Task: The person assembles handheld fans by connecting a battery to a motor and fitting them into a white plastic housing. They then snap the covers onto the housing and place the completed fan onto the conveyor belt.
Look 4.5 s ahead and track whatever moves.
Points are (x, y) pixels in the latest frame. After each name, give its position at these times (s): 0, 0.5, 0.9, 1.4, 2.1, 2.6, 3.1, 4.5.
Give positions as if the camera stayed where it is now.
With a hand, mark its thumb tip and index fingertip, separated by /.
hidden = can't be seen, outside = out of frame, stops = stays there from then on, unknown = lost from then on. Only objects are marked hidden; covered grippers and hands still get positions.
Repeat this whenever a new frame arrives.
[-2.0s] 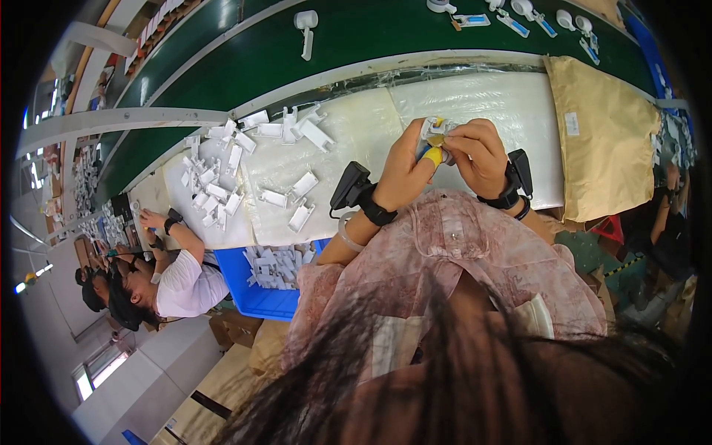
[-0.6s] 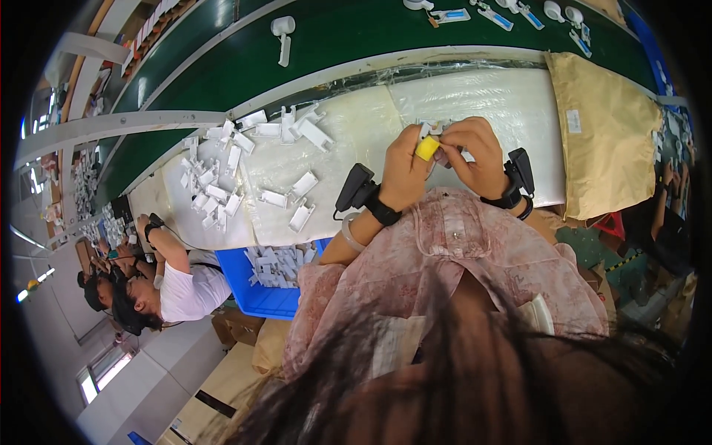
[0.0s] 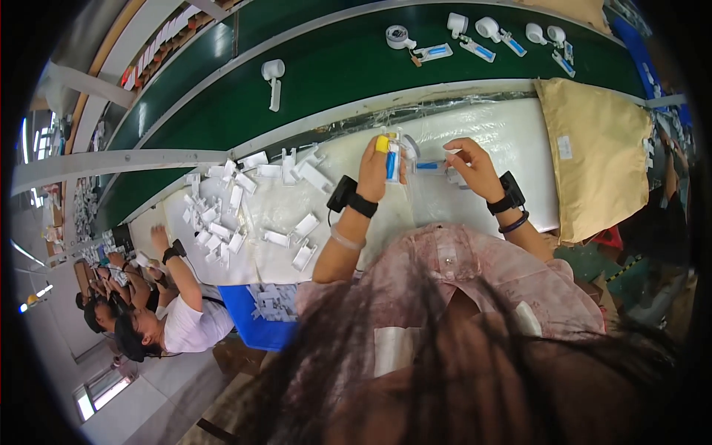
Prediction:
white handheld fan with blue battery: (397, 158) (294, 90) stops
white handheld fan with blue battery: (418, 48) (418, 48) (389, 44) (398, 114) (424, 183) (428, 193) (404, 176) (424, 176)
left hand: (381, 137)/(396, 137) (330, 76)/(316, 72) (354, 153)/(358, 145) (388, 141)/(359, 110) (431, 192)/(434, 173) (425, 195)/(432, 185) (401, 167)/(409, 159) (424, 199)/(429, 171)
right hand: (453, 157)/(450, 146) (423, 72)/(412, 67) (410, 63)/(407, 59) (416, 107)/(423, 103) (460, 198)/(463, 196) (440, 210)/(440, 200) (442, 173)/(443, 164) (441, 189)/(438, 183)

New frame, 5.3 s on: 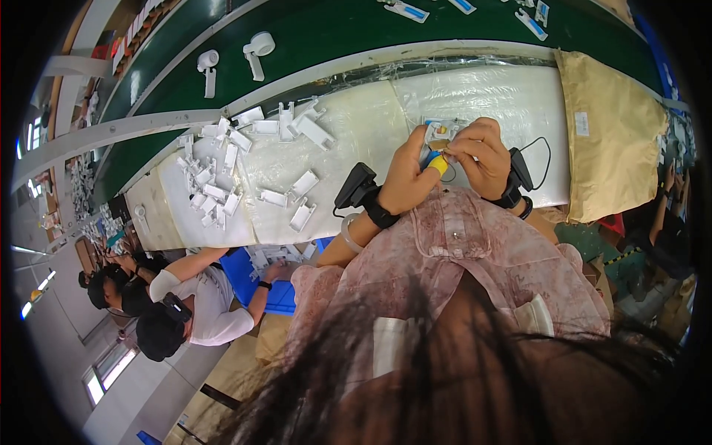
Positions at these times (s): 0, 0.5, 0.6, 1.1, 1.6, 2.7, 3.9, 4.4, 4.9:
white handheld fan with blue battery: (439, 139) (438, 139) (437, 138) (436, 137) (438, 139) (445, 155) (210, 75) stops
white handheld fan with blue battery: (405, 10) (405, 10) (405, 10) (405, 10) (405, 10) (405, 10) (336, 13) (340, 31) (369, 165)
left hand: (436, 165)/(440, 133) (441, 158)/(444, 134) (441, 154)/(444, 134) (443, 150)/(445, 134) (441, 151)/(442, 137) (441, 159)/(449, 147) (341, 102)/(337, 90) (351, 110)/(325, 91) (406, 149)/(382, 97)
right hand: (453, 153)/(452, 146) (453, 150)/(451, 143) (453, 150)/(452, 143) (453, 149)/(452, 144) (453, 149)/(453, 143) (452, 159)/(458, 159) (340, 11)/(329, 13) (360, 29)/(359, 25) (406, 149)/(413, 144)

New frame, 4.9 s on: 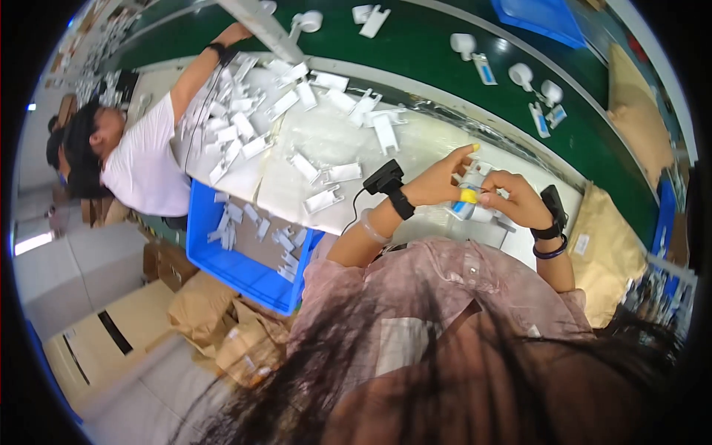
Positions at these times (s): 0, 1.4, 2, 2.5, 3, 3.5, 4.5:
white handheld fan with blue battery: (472, 191) (545, 229) (548, 230) (552, 234) (545, 226) (543, 222) (369, 32)
white handheld fan with blue battery: (473, 57) (473, 57) (473, 57) (473, 57) (473, 57) (473, 57) (407, 28)
left hand: (473, 196)/(475, 145) (474, 212)/(498, 187) (482, 217)/(498, 195) (485, 209)/(502, 198) (491, 213)/(498, 195) (490, 210)/(495, 202) (359, 38)/(352, 31)
right hand: (482, 197)/(487, 195) (505, 216)/(509, 212) (502, 216)/(507, 211) (505, 213)/(509, 209) (503, 213)/(508, 210) (502, 215)/(505, 212) (424, 51)/(416, 44)

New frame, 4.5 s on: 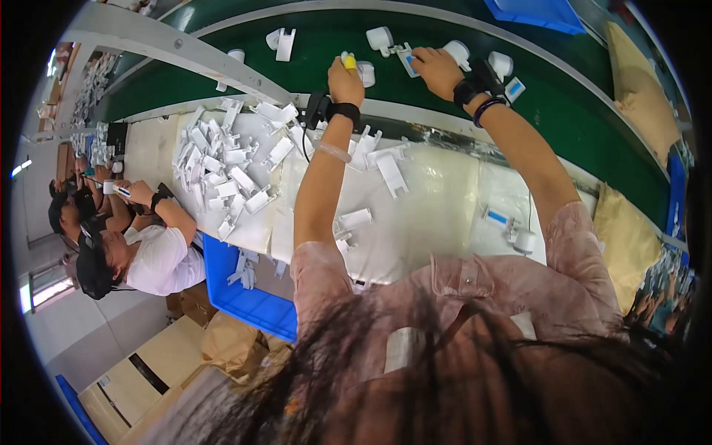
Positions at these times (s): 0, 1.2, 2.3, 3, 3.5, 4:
white handheld fan with blue battery: (358, 70) (356, 89) stops
white handheld fan with blue battery: (398, 52) (481, 211) (526, 275) (528, 265) (530, 264) (527, 259)
left hand: (348, 67)/(338, 59) (456, 211)/(453, 180) (484, 231)/(487, 208) (480, 238)/(490, 213) (482, 242)/(495, 214) (490, 241)/(494, 215)
right hand: (420, 72)/(410, 65) (474, 197)/(463, 182) (504, 234)/(507, 224) stops

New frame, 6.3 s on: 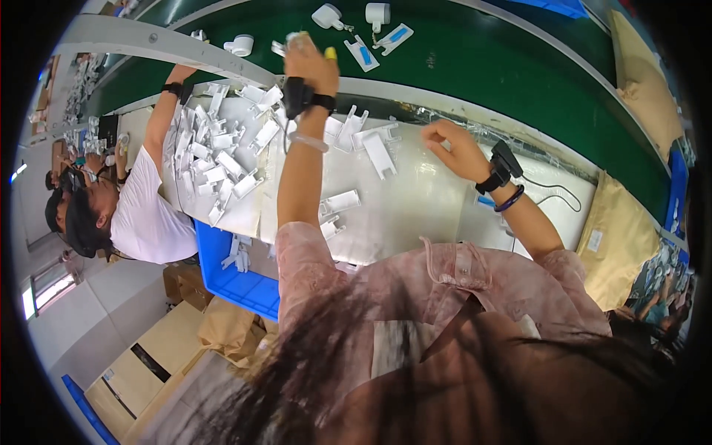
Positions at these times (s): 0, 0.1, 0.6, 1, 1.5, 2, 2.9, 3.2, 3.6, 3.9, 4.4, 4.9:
white handheld fan with blue battery: (294, 47) (266, 45) stops
white handheld fan with blue battery: (348, 39) (348, 39) (365, 35) (446, 78) (509, 246) (498, 220) (512, 240) (516, 245) (518, 246) (518, 245) (518, 244) (511, 225)
white handheld fan with blue battery: (386, 29) (386, 29) (391, 34) (535, 93) (623, 218) stops
left hand: (328, 52)/(300, 38) (351, 52)/(329, 39) (391, 60)/(394, 44) (445, 98)/(450, 79) (471, 231)/(500, 232) (479, 211)/(487, 185) (491, 231)/(499, 210) (495, 233)/(502, 215) (490, 232)/(504, 215) (491, 231)/(502, 211) (494, 226)/(502, 208) (484, 206)/(490, 203)
right hand: (430, 143)/(426, 134) (417, 105)/(410, 89) (417, 62)/(415, 43) (538, 120)/(546, 107) (501, 236)/(502, 231) (499, 231)/(500, 229) (507, 232)/(513, 231) (511, 228)/(518, 230) (510, 229)/(516, 228) (509, 227)/(513, 226) (509, 227)/(514, 227) (499, 214)/(504, 211)

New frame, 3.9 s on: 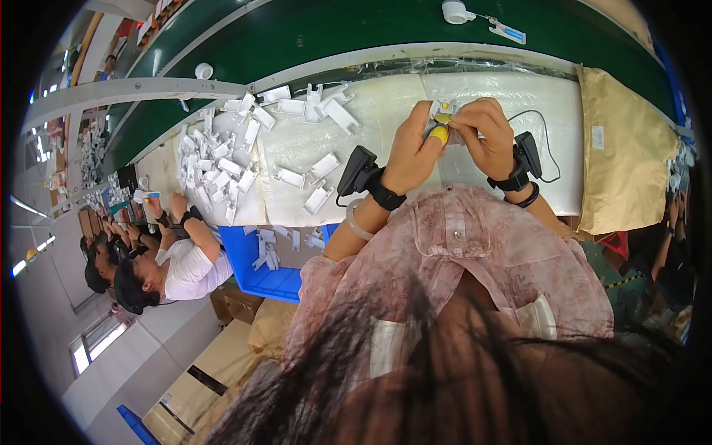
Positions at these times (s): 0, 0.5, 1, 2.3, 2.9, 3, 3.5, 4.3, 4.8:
white handheld fan with blue battery: (442, 120) (441, 119) (434, 109) (326, 12) stops
white handheld fan with blue battery: (486, 22) (486, 22) (486, 22) (439, 67) (480, 170) (480, 186) (472, 229) (442, 198) (445, 201)
left hand: (439, 134)/(443, 112) (442, 129)/(445, 111) (432, 117)/(438, 113) (448, 107)/(433, 81) (461, 158)/(467, 125) (466, 161)/(475, 135) (455, 184)/(463, 169) (445, 179)/(448, 147) (449, 183)/(449, 148)
right hand: (458, 124)/(456, 119) (458, 125)/(457, 119) (447, 119)/(448, 112) (457, 71)/(446, 66) (485, 148)/(479, 139) (487, 155)/(482, 151) (480, 203)/(479, 196) (465, 172)/(464, 167) (463, 176)/(463, 173)

